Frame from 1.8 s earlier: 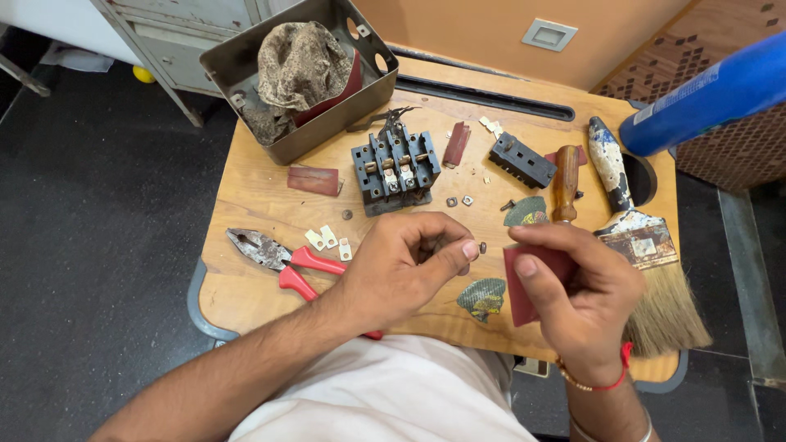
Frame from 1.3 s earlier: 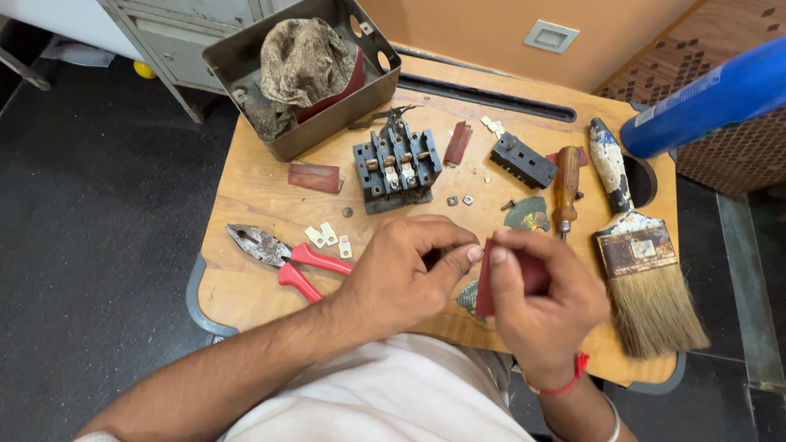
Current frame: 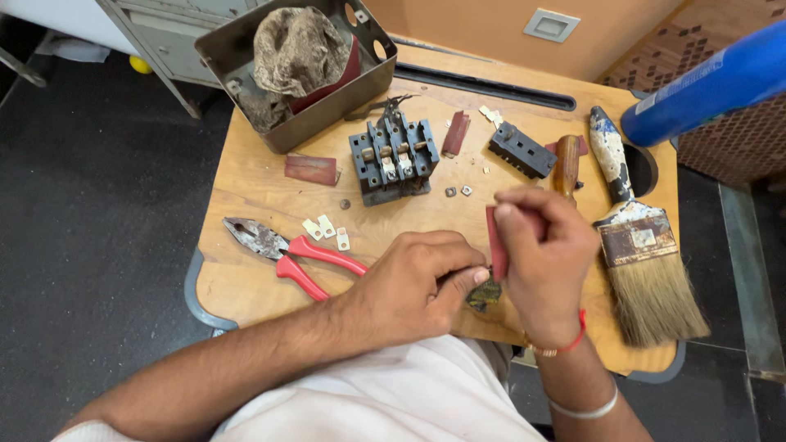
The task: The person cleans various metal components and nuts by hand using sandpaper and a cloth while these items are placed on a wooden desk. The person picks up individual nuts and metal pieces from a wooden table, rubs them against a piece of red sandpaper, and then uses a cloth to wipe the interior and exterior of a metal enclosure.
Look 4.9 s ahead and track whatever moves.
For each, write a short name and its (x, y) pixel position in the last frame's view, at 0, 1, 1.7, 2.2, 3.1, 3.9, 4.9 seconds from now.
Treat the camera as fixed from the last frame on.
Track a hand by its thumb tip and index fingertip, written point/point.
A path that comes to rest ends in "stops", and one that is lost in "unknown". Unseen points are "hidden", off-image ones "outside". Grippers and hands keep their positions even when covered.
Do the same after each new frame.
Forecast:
folded red sandpaper: (504, 241) (513, 257) (512, 266) (511, 259) (507, 265) (510, 254) (508, 264)
small metal screw: (489, 269) hidden (493, 251) (496, 255) hidden hidden hidden
left hand: (481, 279)/(484, 271) (478, 269)/(482, 260) (464, 264)/(487, 240) (480, 257)/(490, 244) (487, 261)/(494, 255) (489, 250)/(471, 277) (489, 247)/(469, 273)
right hand: (506, 208)/(507, 198) (514, 224)/(518, 212) (522, 232)/(522, 223) (533, 228)/(533, 222) (537, 229)/(538, 223) (530, 225)/(533, 223) (532, 233)/(532, 228)

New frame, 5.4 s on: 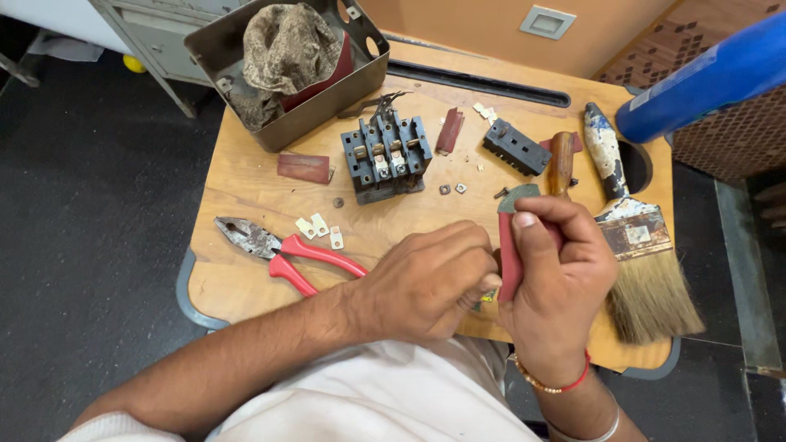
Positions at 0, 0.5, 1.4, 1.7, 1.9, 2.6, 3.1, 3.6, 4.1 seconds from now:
folded red sandpaper: (513, 253) (506, 269) (504, 272) (498, 268) (507, 245) (494, 275) (498, 244) (519, 262) (529, 270)
small metal screw: hidden hidden (486, 254) (487, 251) hidden hidden hidden (470, 243) (485, 246)
left hand: (501, 288)/(485, 277) (479, 269)/(486, 250) (463, 262)/(477, 246) (479, 250)/(472, 249) (483, 262)/(476, 267) (478, 243)/(469, 274) (478, 232)/(460, 268) (460, 227)/(427, 259) (477, 231)/(465, 273)
right hand: (527, 221)/(523, 213) (523, 233)/(523, 225) (513, 238)/(514, 226) (519, 235)/(526, 226) (531, 209)/(532, 210) (518, 240)/(525, 234) (519, 212)/(526, 206) (517, 220)/(516, 208) (488, 251)/(506, 233)

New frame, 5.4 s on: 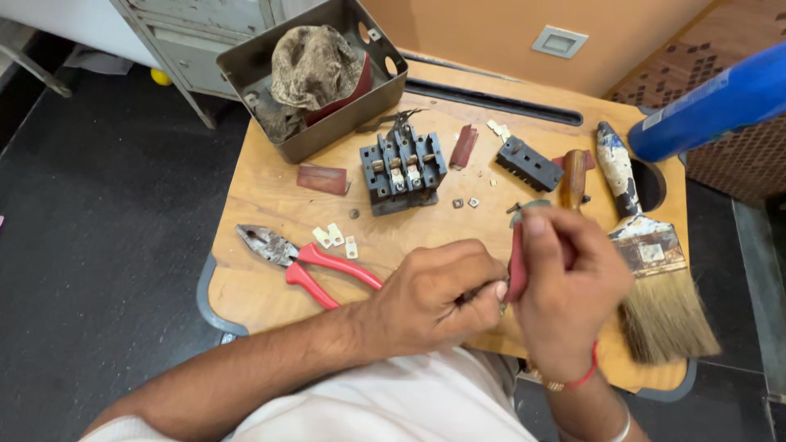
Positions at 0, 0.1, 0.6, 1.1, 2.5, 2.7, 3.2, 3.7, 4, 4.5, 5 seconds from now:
folded red sandpaper: (518, 260) (505, 275) (515, 251) (509, 279) (505, 247) (521, 288) (507, 253) (528, 251) (525, 235) (506, 284) (522, 242)
small metal screw: hidden hidden (498, 280) hidden (502, 305) (495, 264) (493, 265) (492, 267) (503, 287) (501, 281) (498, 275)
left hand: (494, 296)/(501, 281) (492, 283)/(494, 272) (487, 286)/(494, 274) (491, 301)/(495, 286) (498, 315)/(478, 311) (486, 272)/(470, 280) (495, 278)/(479, 308) (479, 260)/(456, 291) (488, 285)/(460, 313) (495, 282)/(495, 285) (491, 288)/(476, 291)
right hand: (538, 221)/(532, 217) (520, 234)/(514, 227) (538, 216)/(529, 212) (521, 234)/(516, 227) (521, 203)/(510, 206) (538, 240)/(529, 236) (527, 210)/(519, 209) (552, 205)/(544, 206) (545, 193)/(537, 197) (526, 232)/(520, 232) (542, 194)/(535, 200)

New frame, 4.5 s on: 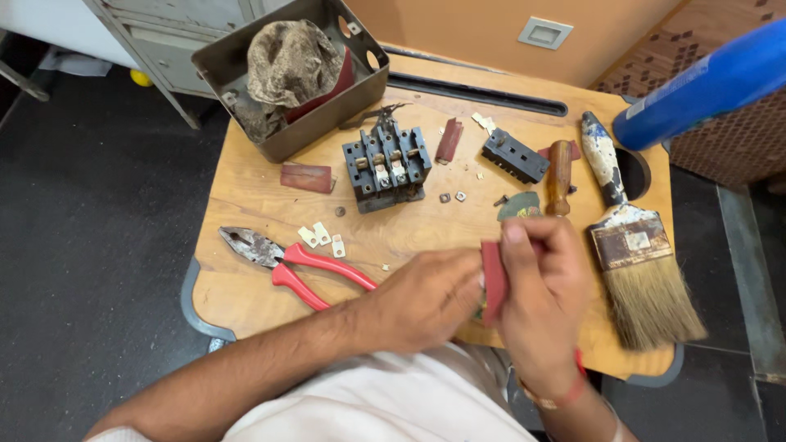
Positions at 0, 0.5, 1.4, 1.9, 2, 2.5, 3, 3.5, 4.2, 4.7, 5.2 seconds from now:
folded red sandpaper: (495, 282) (510, 240) (491, 253) (518, 243) (495, 273) (508, 231) (491, 271) (507, 236) (509, 247) (488, 249) (506, 269)
small metal screw: (489, 279) (486, 273) (485, 265) (484, 260) (485, 262) (486, 271) (484, 268) (482, 265) (480, 259) (481, 271) (477, 253)
left hand: (483, 280)/(483, 283) (480, 286)/(465, 289) (485, 283)/(478, 282) (476, 276)/(475, 276) (479, 278)/(482, 271) (478, 285)/(473, 280) (475, 273)/(479, 264) (476, 276)/(474, 270) (472, 271)/(472, 262) (478, 284)/(481, 276) (469, 268)/(467, 259)
right hand: (513, 229)/(508, 230) (529, 192)/(523, 198) (505, 211)/(502, 215) (536, 197)/(529, 205) (511, 224)/(510, 224) (525, 187)/(519, 195) (505, 224)/(501, 229) (522, 194)/(516, 197) (527, 204)/(521, 205) (502, 206)/(501, 211) (523, 222)/(522, 226)

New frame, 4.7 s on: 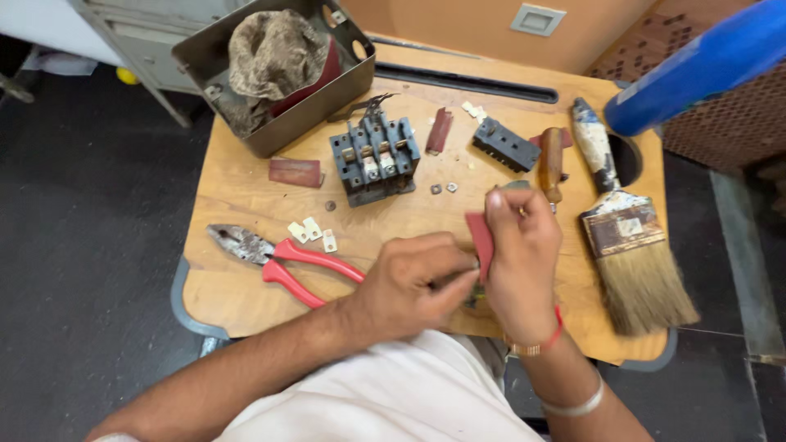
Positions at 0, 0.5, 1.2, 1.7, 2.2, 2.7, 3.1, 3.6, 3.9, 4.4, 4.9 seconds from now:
folded red sandpaper: (481, 242) (500, 261) (482, 259) (510, 233) (500, 264) (492, 235) (496, 233) (492, 267) (497, 262) (518, 280) (515, 277)
small metal screw: (474, 264) (469, 246) (483, 258) (494, 268) (478, 256) stops
left hand: (471, 278)/(473, 270) (462, 261)/(460, 252) (461, 276)/(463, 268) (481, 285)/(480, 278) (467, 272)/(465, 265) (457, 295)/(461, 280) (458, 284)/(458, 277) (453, 283)/(459, 267) (451, 279)/(455, 265) (460, 272)/(459, 266) (457, 255)/(465, 255)
right hand: (495, 198)/(495, 202) (516, 214)/(516, 217) (497, 210)/(497, 214) (527, 189)/(524, 189) (512, 216)/(515, 217) (501, 194)/(506, 194) (507, 191)/(514, 191) (502, 222)/(513, 221) (506, 220)/(514, 219) (484, 278)/(483, 244) (475, 263)/(480, 240)

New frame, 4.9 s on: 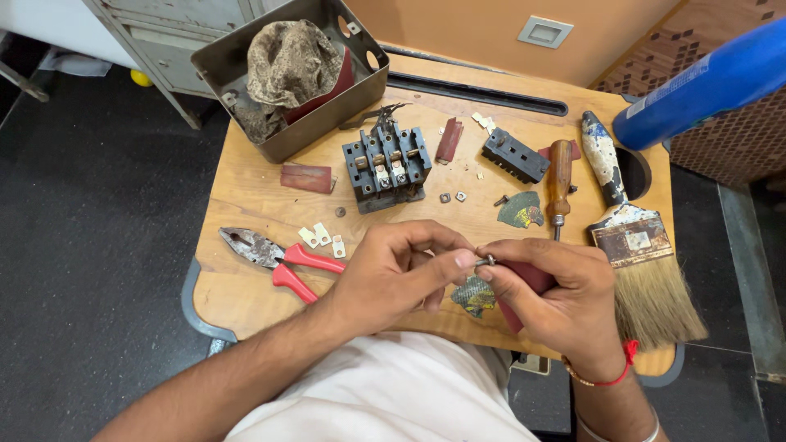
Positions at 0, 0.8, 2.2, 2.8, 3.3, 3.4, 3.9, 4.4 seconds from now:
folded red sandpaper: (524, 284) (503, 245) (504, 250) (509, 230) (507, 271) (506, 272) (505, 255) (519, 247)
small metal screw: (485, 260) (483, 266) (474, 255) (513, 300) (489, 263) (488, 264) (497, 272) (507, 282)
left hand: (466, 260)/(474, 260) (472, 274)/(474, 273) (467, 265)/(466, 257) (494, 312)/(495, 298) (483, 271)/(495, 264) (481, 270)/(492, 264) (488, 278)/(494, 269) (498, 287)/(503, 275)
right hand: (484, 269)/(489, 246) (515, 204)/(509, 194) (512, 212)/(506, 202) (519, 193)/(514, 184) (518, 230)/(513, 223) (518, 232)/(513, 225) (518, 215)/(517, 221) (540, 206)/(532, 217)

